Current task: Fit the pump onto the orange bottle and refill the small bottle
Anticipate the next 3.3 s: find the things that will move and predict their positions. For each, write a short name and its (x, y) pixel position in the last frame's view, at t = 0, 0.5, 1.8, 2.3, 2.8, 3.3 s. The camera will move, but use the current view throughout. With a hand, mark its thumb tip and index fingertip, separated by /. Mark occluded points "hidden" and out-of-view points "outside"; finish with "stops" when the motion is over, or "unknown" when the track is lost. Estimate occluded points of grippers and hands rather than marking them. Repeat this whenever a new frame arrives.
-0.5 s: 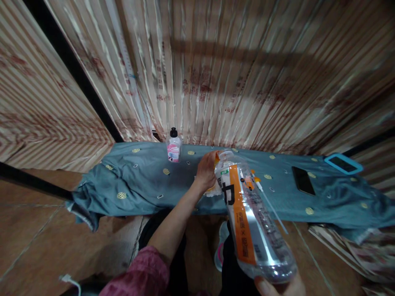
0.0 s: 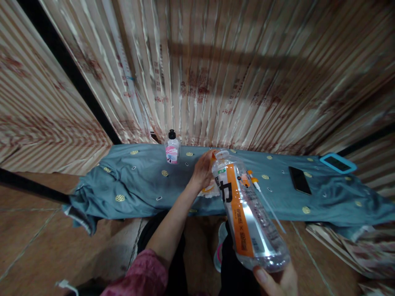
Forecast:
left hand: (216, 161)/(219, 153) (209, 153)/(213, 149) unknown
right hand: (258, 256)/(260, 228) (253, 247)/(259, 223) unknown

